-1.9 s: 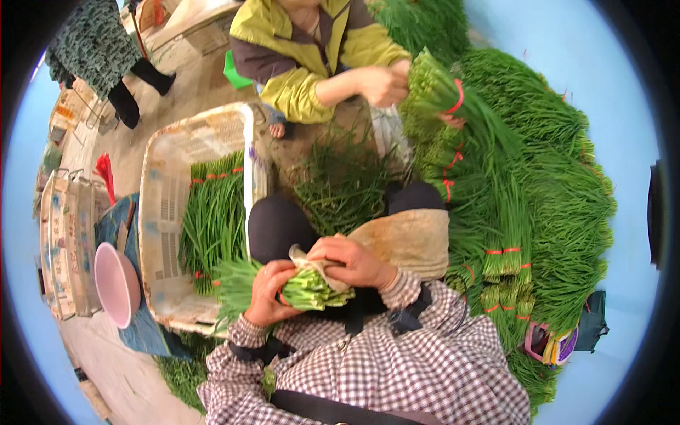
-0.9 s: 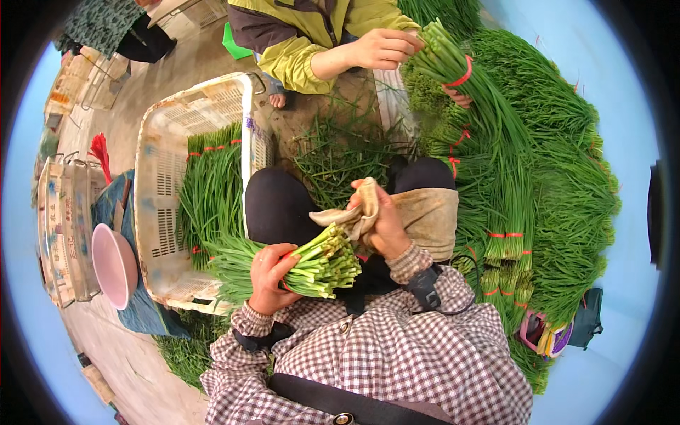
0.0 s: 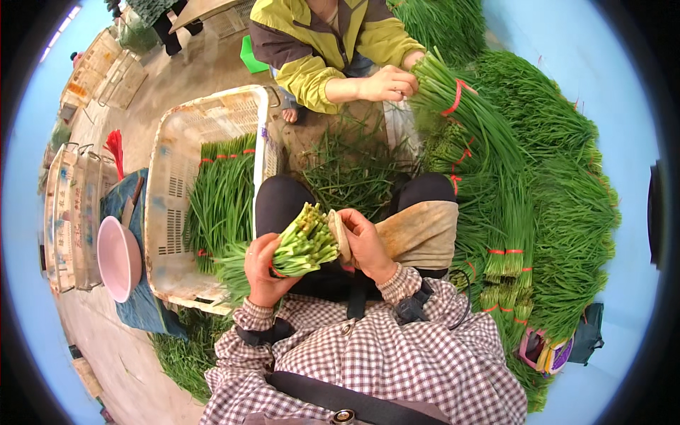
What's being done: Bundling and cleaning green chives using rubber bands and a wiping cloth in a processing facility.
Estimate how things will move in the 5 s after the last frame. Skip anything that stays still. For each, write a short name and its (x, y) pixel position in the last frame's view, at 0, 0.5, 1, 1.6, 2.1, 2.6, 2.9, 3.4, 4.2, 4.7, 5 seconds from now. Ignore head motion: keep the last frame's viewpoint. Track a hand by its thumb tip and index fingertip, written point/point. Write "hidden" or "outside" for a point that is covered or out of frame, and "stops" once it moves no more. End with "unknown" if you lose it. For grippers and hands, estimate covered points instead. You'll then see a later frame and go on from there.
chive bundle with red band: (276, 255) (255, 250) (264, 243) (279, 247) (289, 244) (292, 242) (294, 241) (288, 245) (292, 244) (280, 254) (281, 250)
stained beige wiping cloth: (404, 234) (401, 225) (425, 238) (425, 238) (425, 238) (425, 238) (425, 238) (425, 238) (430, 253) (397, 228) (401, 225)
left hand: (303, 264)/(279, 234) (278, 254)/(255, 225) (301, 238)/(289, 206) (293, 238)/(264, 187) (303, 225)/(285, 193) (304, 222)/(289, 194) (314, 229)/(291, 195) (309, 221)/(289, 196) (313, 218)/(295, 195) (319, 224)/(300, 201) (323, 220)/(304, 198)
right hand: (333, 221)/(330, 216) (402, 187)/(399, 173) (490, 220)/(489, 210) (315, 228)/(318, 210) (324, 231)/(328, 198) (326, 221)/(327, 203) (322, 220)/(323, 206) (435, 219)/(446, 213) (454, 236)/(444, 220) (327, 227)/(335, 197) (339, 212)/(339, 199)

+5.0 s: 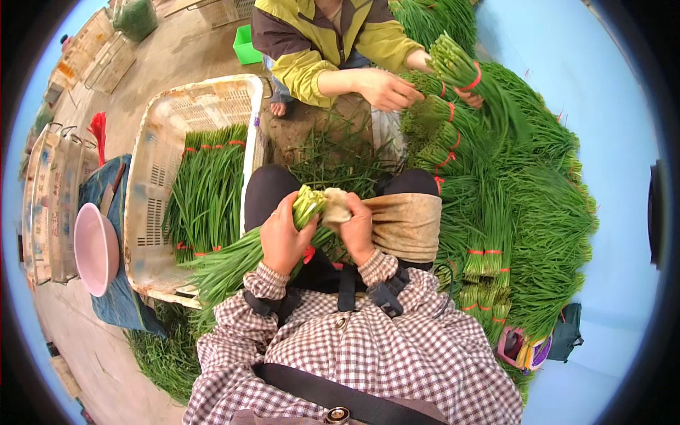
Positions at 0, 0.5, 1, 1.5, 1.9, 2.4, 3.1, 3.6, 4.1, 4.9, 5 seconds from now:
chive bundle with red band: (271, 242) (266, 248) (278, 247) (277, 251) (276, 258) (282, 260) (270, 257) (279, 257) (270, 237) (248, 225) (248, 227)
stained beige wiping cloth: (390, 221) (387, 224) (395, 215) (394, 215) (394, 221) (420, 221) (407, 224) stops
left hand: (314, 213)/(297, 190) (310, 225)/(298, 197) (306, 228)/(293, 201) (306, 248)/(299, 224) (313, 263)/(305, 238) (318, 268)/(307, 243) (327, 265)/(319, 227) (324, 266)/(309, 222) (271, 215)/(260, 182) (261, 219)/(245, 163) (260, 217)/(246, 167)
right hand: (329, 206)/(329, 193) (316, 218)/(316, 197) (358, 194)/(350, 181) (360, 208)/(354, 190) (373, 217)/(373, 205) (357, 213)/(365, 214) (330, 241)/(332, 240) (336, 249)/(328, 244) (366, 209)/(370, 159) (276, 214)/(275, 179) (278, 214)/(278, 180)

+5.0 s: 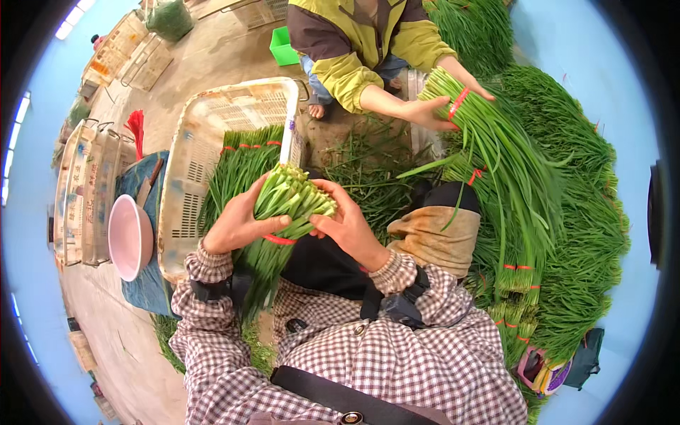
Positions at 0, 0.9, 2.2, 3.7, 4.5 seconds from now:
chive bundle with red band: (278, 227) (298, 234) (300, 230) (287, 220) (284, 221)
single chive stalk: hidden hidden hidden (337, 206) (377, 183)
left hand: (290, 218)/(279, 168) (307, 202)/(301, 178) (316, 211)/(302, 170) (310, 231)/(286, 170) (305, 208)/(284, 168)
right hand: (308, 217)/(310, 183) (362, 201)/(365, 196) (354, 206)/(354, 200) (345, 208)/(346, 201) (423, 177)/(428, 178)

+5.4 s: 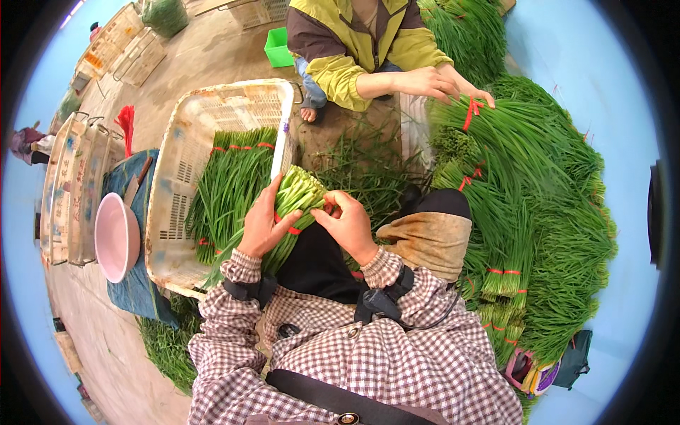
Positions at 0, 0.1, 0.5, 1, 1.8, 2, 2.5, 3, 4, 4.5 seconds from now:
chive bundle with red band: (278, 221) (279, 221) (279, 225) (280, 225) (280, 219) (276, 223) (222, 229) (263, 217) (228, 225) (157, 186)
single chive stalk: hidden hidden (310, 233) (336, 216) (414, 196) (468, 178) hidden hidden hidden hidden
left hand: (299, 210)/(277, 171) (301, 210)/(278, 170) (309, 223)/(282, 170) (306, 234)/(289, 168) (303, 237)/(287, 167) (301, 234)/(287, 168) (240, 249)/(209, 177) (293, 237)/(261, 152) (215, 229)/(244, 207) (171, 195)/(159, 194)
right hand: (317, 206)/(326, 200) (315, 207)/(321, 206) (322, 227)/(317, 224) (372, 203)/(368, 204) (468, 192)/(447, 201) (517, 226)/(501, 220) (306, 245)/(302, 199) (267, 254)/(266, 212) (293, 239)/(268, 225) (474, 178)/(472, 172)

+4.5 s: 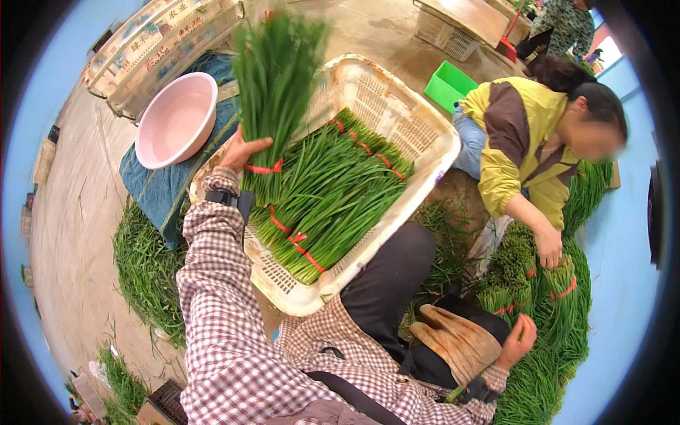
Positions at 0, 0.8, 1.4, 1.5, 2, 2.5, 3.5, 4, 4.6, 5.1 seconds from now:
chive bundle with red band: (270, 117) (283, 191) (278, 190) (278, 190) (276, 189) (289, 196) stops
stained beige wiping cloth: (457, 340) (457, 340) (457, 340) (457, 340) (457, 340) (457, 340) (463, 356) (476, 362) (472, 336) (475, 365)
left hand: (273, 135)/(251, 119) (275, 209)/(272, 179) (266, 199)/(259, 172) (266, 206)/(253, 183) (265, 211)/(257, 180) (266, 218)/(269, 189) (452, 349)/(474, 333) (450, 354)/(489, 344) (458, 278)/(468, 276) (460, 330)/(468, 322)
right hand: (520, 318)/(522, 313) (526, 347)/(528, 343) (509, 349)/(516, 340) (507, 350)/(513, 341) (511, 350)/(516, 342) (494, 343)/(500, 331) (473, 368)/(469, 370) (476, 365)/(488, 337) (481, 363)/(488, 353) (504, 363)/(508, 326)

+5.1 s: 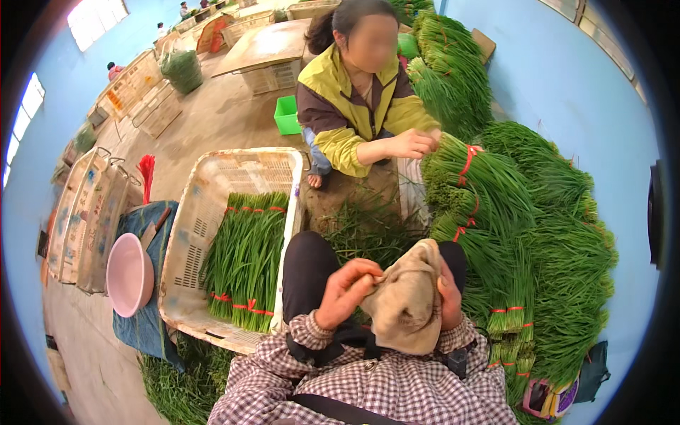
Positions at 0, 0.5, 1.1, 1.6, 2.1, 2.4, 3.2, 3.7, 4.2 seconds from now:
stained beige wiping cloth: (406, 297) (363, 272) (346, 301) (450, 309) (430, 315) stops
chive bundle with red band: (514, 287) (514, 287) (514, 287) (514, 287) (514, 287) (514, 287) (514, 287) (513, 302) (521, 289)
left hand: (371, 280)/(377, 270) (343, 258)/(356, 251) (322, 263)/(354, 237) (387, 287)/(400, 276) (363, 266)/(366, 255) (362, 282)/(365, 272) (335, 277)/(335, 268) (346, 288)/(341, 279) (357, 294)/(352, 284)
right hand: (438, 275)/(418, 243) (355, 281)/(362, 275) (343, 269)/(343, 250) (528, 323)/(544, 310) (456, 347)/(464, 340) (478, 359)/(480, 357) (503, 330)/(515, 330) (501, 324)/(517, 320) (506, 318)/(523, 311)

